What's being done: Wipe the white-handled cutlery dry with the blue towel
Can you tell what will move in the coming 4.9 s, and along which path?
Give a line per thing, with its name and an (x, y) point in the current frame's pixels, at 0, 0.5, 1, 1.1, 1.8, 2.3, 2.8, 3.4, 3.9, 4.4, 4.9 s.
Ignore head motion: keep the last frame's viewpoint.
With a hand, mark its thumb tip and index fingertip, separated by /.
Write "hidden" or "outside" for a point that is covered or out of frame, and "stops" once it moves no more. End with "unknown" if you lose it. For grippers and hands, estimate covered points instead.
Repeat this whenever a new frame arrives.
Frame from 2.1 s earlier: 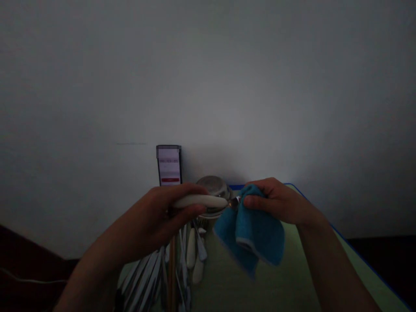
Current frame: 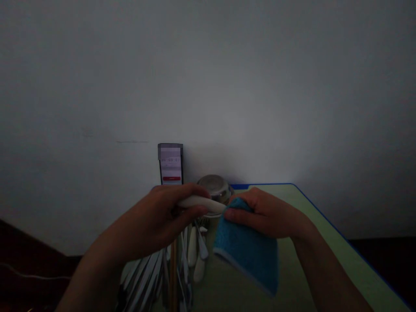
white-handled utensil: (211, 205) (208, 195) (214, 190) (214, 197) (208, 198) (210, 193) (208, 189) (213, 202) (220, 201) (219, 201) (211, 208)
blue towel: (248, 243) (237, 213) (252, 223) (253, 225) (242, 215) (237, 212) (232, 203) (244, 232) (253, 228) (256, 229) (246, 234)
left hand: (204, 211)/(210, 201) (201, 202)/(204, 194) (211, 197)/(204, 188) (214, 205)/(207, 196) (210, 194)/(199, 209) (206, 184)/(200, 196) (201, 178)/(197, 189) (213, 193)/(211, 198) (194, 202)/(201, 196) (197, 205)/(204, 199) (208, 213)/(207, 214)
right hand: (225, 220)/(238, 226) (230, 201)/(236, 196) (239, 176)/(249, 198) (237, 179)/(251, 199) (237, 179)/(235, 178) (227, 190)/(231, 182) (233, 191)/(222, 184) (226, 219)/(226, 216) (236, 217)/(250, 222) (233, 216)/(241, 221) (232, 222)/(236, 224)

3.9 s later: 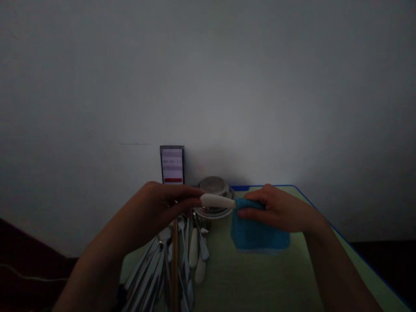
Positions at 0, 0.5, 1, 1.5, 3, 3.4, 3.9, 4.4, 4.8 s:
white-handled utensil: (224, 202) (223, 202) (215, 208) (222, 205) (223, 205) (223, 205) (222, 203) (213, 201) (219, 203)
blue towel: (257, 228) (259, 229) (250, 234) (258, 230) (260, 229) (260, 230) (258, 229) (254, 231) (257, 232)
left hand: (199, 202)/(205, 197) (201, 205)/(208, 199) (213, 213)/(212, 214) (218, 212)/(212, 213) (223, 211)/(211, 214) (224, 212)/(212, 215) (220, 209)/(211, 212) (212, 208)/(206, 211) (219, 209)/(210, 213)
right hand: (240, 217)/(253, 223) (236, 216)/(244, 222) (236, 222)/(240, 225) (240, 214)/(241, 215) (241, 213)/(247, 214) (240, 211)/(245, 213) (238, 214)/(240, 213) (242, 218)/(236, 212) (237, 211)/(245, 214)

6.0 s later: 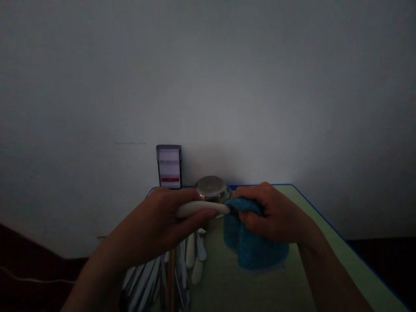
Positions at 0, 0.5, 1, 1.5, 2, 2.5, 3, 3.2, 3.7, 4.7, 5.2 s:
white-handled utensil: (213, 207) (215, 208) (215, 207) (216, 208) (216, 208) (214, 208) (212, 205) (201, 196) (200, 191) (209, 200) (208, 215)
blue towel: (254, 238) (255, 238) (255, 238) (255, 238) (255, 237) (253, 239) (253, 238) (249, 227) (239, 215) (244, 238) (244, 235)
left hand: (211, 216)/(204, 220) (214, 215)/(204, 217) (215, 215)/(204, 218) (215, 216)/(201, 221) (214, 216)/(205, 220) (215, 216)/(204, 219) (207, 212)/(205, 212) (193, 202)/(199, 193) (183, 191)/(197, 186) (196, 202)/(210, 196) (210, 225)/(206, 230)
right hand: (242, 216)/(240, 220) (240, 216)/(242, 220) (240, 215)/(243, 220) (240, 216)/(244, 221) (238, 215)/(238, 217) (232, 216)/(233, 216) (238, 217)/(232, 212) (236, 213)/(233, 205) (241, 204)/(228, 195) (232, 220)/(215, 198) (228, 215)/(230, 215)

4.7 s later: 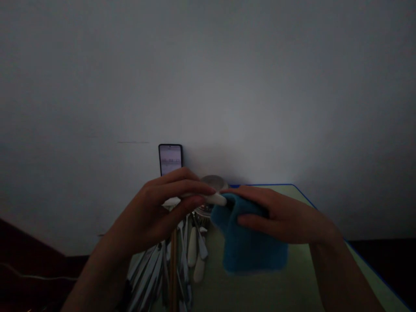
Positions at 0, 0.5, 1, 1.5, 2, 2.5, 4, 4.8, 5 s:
white-handled utensil: (214, 198) (212, 213) (223, 198) (245, 238) (234, 250) (232, 245) (234, 254) (231, 250) (231, 251)
blue towel: (250, 237) (249, 234) (249, 190) (264, 239) (252, 243) (252, 234) (253, 248) (254, 243) (256, 243)
left hand: (201, 200)/(215, 194) (215, 224)/(210, 228) (228, 203)/(225, 216) (250, 240)/(248, 240) (238, 260)/(239, 240) (235, 252)/(237, 235) (233, 260)/(235, 254) (229, 253)/(230, 249) (230, 256)/(232, 251)
right hand: (237, 218)/(219, 197) (232, 214)/(234, 213) (252, 163)/(250, 167) (268, 219)/(261, 217) (251, 232)/(248, 228) (258, 219)/(248, 219) (247, 238)/(245, 235) (253, 231)/(249, 226) (257, 228)/(250, 227)

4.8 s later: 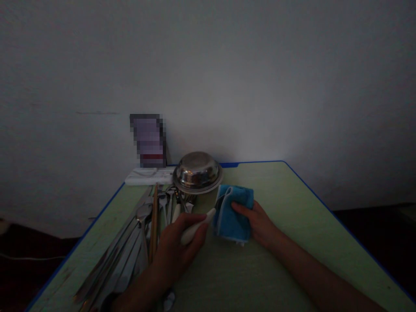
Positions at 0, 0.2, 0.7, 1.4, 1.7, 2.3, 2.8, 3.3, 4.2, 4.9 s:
white-handled utensil: (205, 222) (205, 223) (206, 225) (212, 229) (208, 228) (216, 230) (208, 229) (212, 213) (206, 219) (209, 221)
blue towel: (234, 214) (235, 214) (236, 219) (237, 224) (236, 226) (238, 229) (238, 232) (238, 224) (239, 232) (239, 229)
left hand: (203, 226)/(204, 222) (204, 228)/(206, 223) (204, 229)/(206, 226) (210, 238)/(214, 234) (207, 231)/(210, 230) (212, 245)/(217, 242) (205, 230)/(207, 231) (194, 223)/(199, 213) (190, 229)/(187, 214) (198, 231)/(201, 222)
right hand: (232, 203)/(230, 198) (237, 199)/(231, 199) (230, 205)/(229, 202) (229, 209)/(227, 205) (227, 209)/(226, 209) (222, 216)/(231, 212) (226, 212)/(222, 211) (232, 204)/(229, 202) (230, 212)/(230, 219) (232, 210)/(232, 212)

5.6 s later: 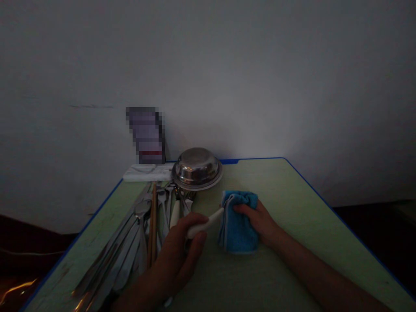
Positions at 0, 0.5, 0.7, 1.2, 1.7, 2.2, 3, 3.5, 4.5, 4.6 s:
white-handled utensil: (213, 219) (213, 219) (212, 219) (220, 224) (221, 227) (213, 211) (215, 215) (214, 212) (217, 214) (217, 215)
blue towel: (239, 223) (240, 222) (239, 223) (242, 218) (242, 222) (241, 223) (242, 227) (242, 229) (243, 234) (244, 233)
left hand: (199, 234)/(203, 222) (198, 234)/(204, 221) (198, 233)/(203, 221) (202, 247)/(214, 229) (205, 244)/(208, 229) (192, 226)/(196, 212) (194, 225)/(205, 215) (193, 223)/(201, 211) (195, 226)/(204, 214) (196, 226)/(205, 215)

